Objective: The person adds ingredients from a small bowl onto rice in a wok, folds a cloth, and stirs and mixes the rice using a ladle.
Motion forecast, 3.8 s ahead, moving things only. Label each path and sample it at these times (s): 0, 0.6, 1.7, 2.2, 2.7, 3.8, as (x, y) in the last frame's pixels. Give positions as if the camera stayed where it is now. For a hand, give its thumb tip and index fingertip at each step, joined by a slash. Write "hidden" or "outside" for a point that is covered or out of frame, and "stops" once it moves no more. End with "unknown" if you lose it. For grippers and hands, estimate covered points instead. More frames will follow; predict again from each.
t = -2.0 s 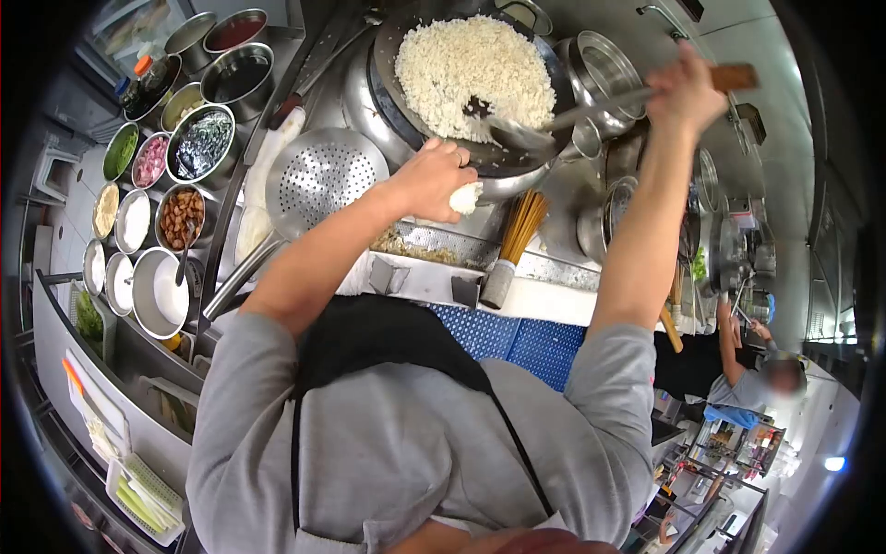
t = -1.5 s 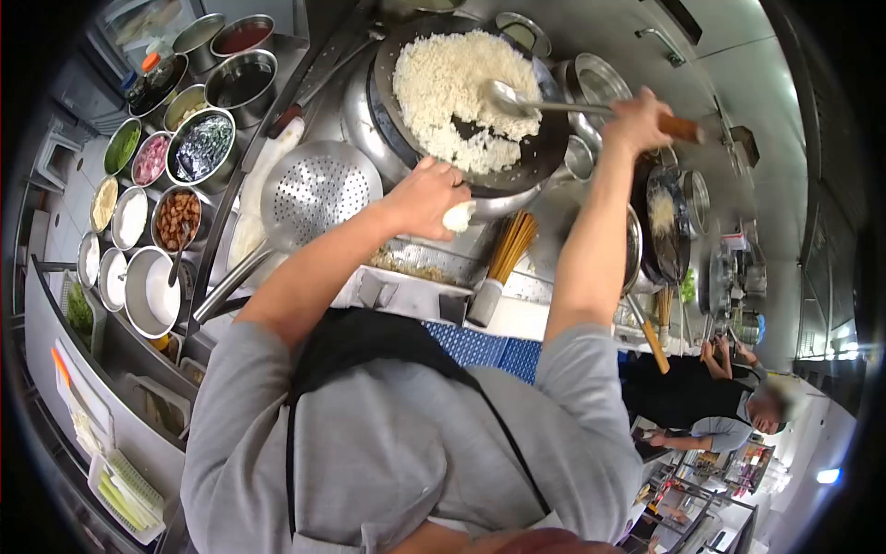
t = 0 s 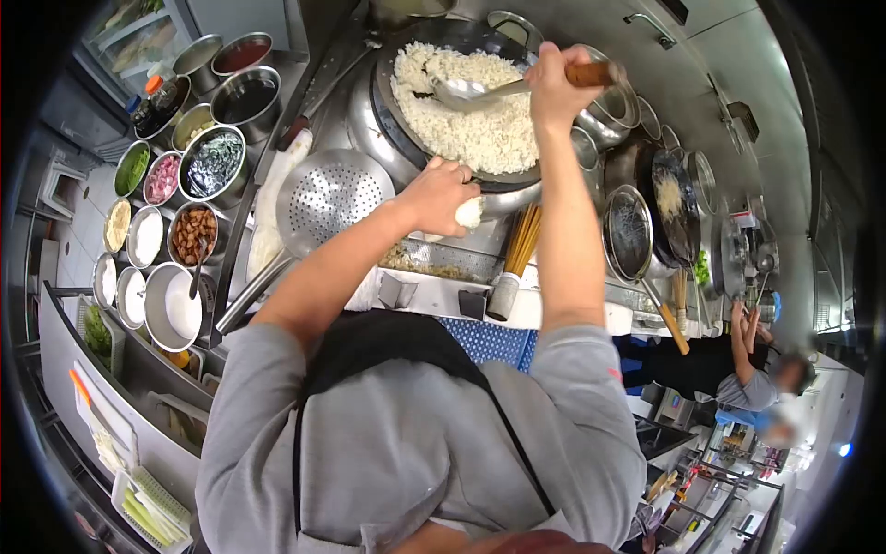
long steel ladle with wooden handle: (509, 90) (615, 139) (501, 206) stops
black wok of white rice: (468, 100) (478, 103) (505, 130) (512, 133) stops
small folded white cloth: (469, 212) (470, 213) (433, 171) (417, 176) stops
left hand: (461, 229)/(470, 198) (459, 232)/(470, 199) (446, 154)/(449, 157) (433, 164)/(438, 172) (439, 154)/(448, 164) (433, 157)/(440, 165)
right hand: (545, 38)/(555, 59) (680, 91)/(682, 115) (455, 292)/(452, 284) (469, 297)/(463, 288) (475, 302)/(473, 295) (470, 301)/(468, 298)

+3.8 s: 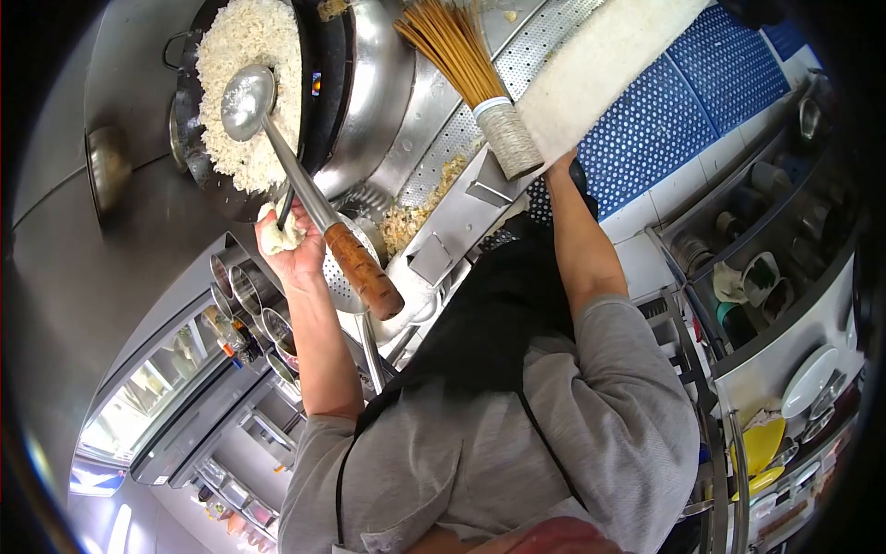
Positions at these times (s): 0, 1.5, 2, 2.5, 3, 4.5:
black wok of white rice: (245, 97) (248, 101) (248, 102) (252, 109) (254, 115) (250, 103)
right hand: (549, 125)/(547, 121) (544, 126)/(547, 123) (545, 125)/(545, 120) (555, 165)/(550, 171) (540, 127)/(543, 113) (554, 128)/(548, 123)

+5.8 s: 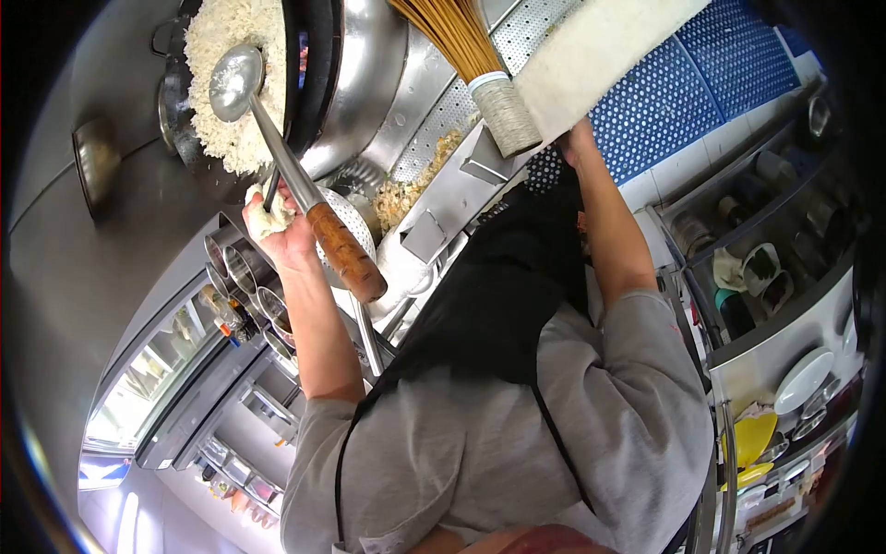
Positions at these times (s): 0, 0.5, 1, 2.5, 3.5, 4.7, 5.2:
long steel ladle with wooden handle: (287, 162) (287, 162) (267, 86) (216, 129) (172, 145) (90, 233) (137, 251)
black wok of white rice: (233, 80) (220, 110) (188, 160) (183, 205) (198, 160) (196, 163) (198, 167)
small folded white cloth: (267, 213) (271, 196) (267, 192) (283, 239) (276, 173) stops
left hand: (254, 198)/(269, 177) (249, 184)/(256, 178) (235, 191)/(252, 177) (262, 233)/(268, 227) (255, 169)/(265, 162) stops
right hand: (564, 101)/(560, 99) (425, 182)/(417, 218) (350, 130)/(348, 95) (250, 143)/(214, 117) (185, 182)/(183, 148) (41, 284)/(39, 277) (78, 289)/(78, 277)

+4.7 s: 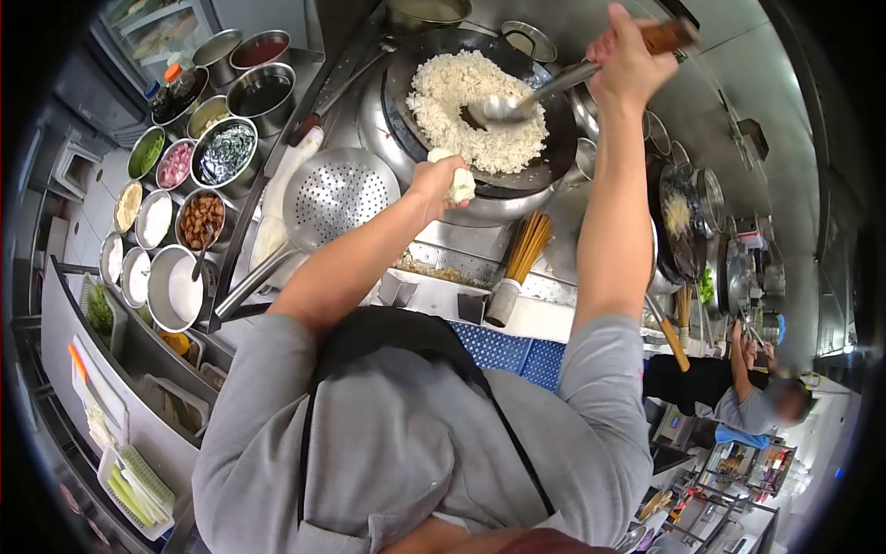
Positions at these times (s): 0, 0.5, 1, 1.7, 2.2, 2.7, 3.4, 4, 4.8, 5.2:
long steel ladle with wooden handle: (565, 79) (503, 91) (552, 101) (552, 101) (601, 114) (540, 151) (528, 107) (537, 101) (607, 137) (576, 89)
black wok of white rice: (479, 111) (475, 112) (480, 111) (479, 129) (475, 137) (476, 108) stops
small folded white cloth: (458, 180) (459, 180) (459, 180) (433, 215) (425, 260) (447, 173) (471, 212) stops
left hand: (466, 161)/(465, 165) (465, 163)/(465, 169) (465, 164)/(466, 169) (439, 205)/(441, 201) (440, 232)/(442, 226) (455, 158)/(454, 160) (465, 224)/(475, 195) (457, 228)/(469, 197) stops
right hand: (607, 18)/(621, 43) (557, 38)/(573, 65) (602, 43)/(614, 62) (650, 29)/(658, 47) (684, 44)/(694, 65) (634, 147)/(632, 174) (584, 52)/(596, 80) (570, 53)/(580, 73) (700, 110)/(700, 125) (647, 55)/(650, 78)

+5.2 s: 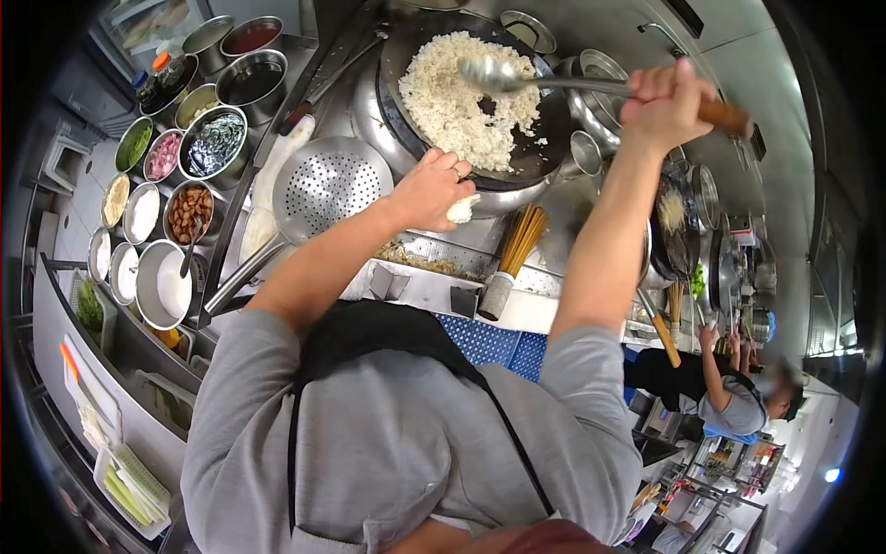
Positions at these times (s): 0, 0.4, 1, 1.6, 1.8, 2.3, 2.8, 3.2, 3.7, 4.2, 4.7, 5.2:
long steel ladle with wooden handle: (581, 84) (506, 66) (558, 94) (543, 126) (606, 141) (572, 122) (552, 85) (551, 73) (513, 99) (545, 98) (614, 124) (563, 106)
small folded white cloth: (462, 209) (461, 210) (460, 210) (463, 210) (460, 211) (463, 210) (460, 210) (460, 211) (461, 211) (460, 212) (440, 212) (450, 164)
left hand: (452, 221)/(466, 192) (453, 223)/(465, 197) (450, 222)/(464, 195) (452, 225)/(465, 198) (449, 220)/(461, 193) (452, 221)/(464, 194) (451, 223)/(466, 194) (453, 219)/(465, 193) (452, 218)/(464, 192) (449, 225)/(463, 198) (447, 219)/(452, 192) (453, 138)/(452, 144)
right hand: (657, 55)/(658, 79) (560, 40)/(566, 62) (617, 28)/(628, 52) (621, 101)/(621, 126) (689, 92)/(694, 115) (664, 110)/(661, 124) (609, 23)/(624, 47) (612, 27)/(618, 52) (586, 43)/(597, 69) (609, 35)/(618, 60) (684, 56)/(697, 92) (648, 85)/(654, 98)

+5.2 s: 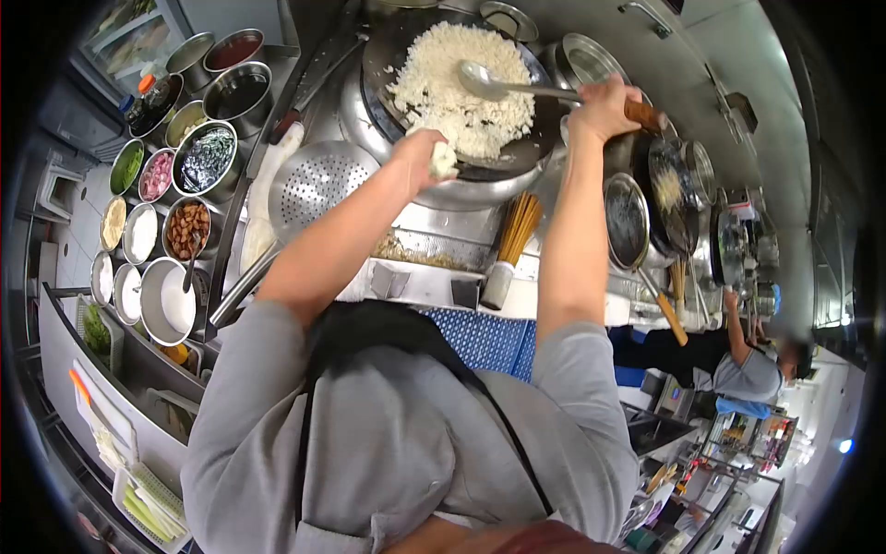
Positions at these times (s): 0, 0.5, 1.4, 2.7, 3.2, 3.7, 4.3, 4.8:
long steel ladle with wooden handle: (547, 91) (542, 68) (645, 112) (526, 92) (588, 107) (583, 79) (556, 73) (518, 58)
black wok of white rice: (461, 91) (461, 109) (461, 95) (460, 92) (461, 89) (465, 93) (475, 97) (470, 98)
small folded white cloth: (440, 158) (423, 210) (435, 161) (466, 186) stops
left hand: (441, 132)/(440, 138) (426, 199)/(428, 192) (442, 144)/(442, 148) (459, 201)/(460, 166) (460, 202)/(460, 167) (457, 203)/(463, 167) stops
right hand: (630, 63)/(637, 76) (638, 0)/(644, 13) (785, 121)/(772, 158) (584, 41)/(593, 61) (672, 50)/(674, 64) (657, 52)/(659, 67) (599, 11)/(603, 33) (566, 21)/(574, 48)

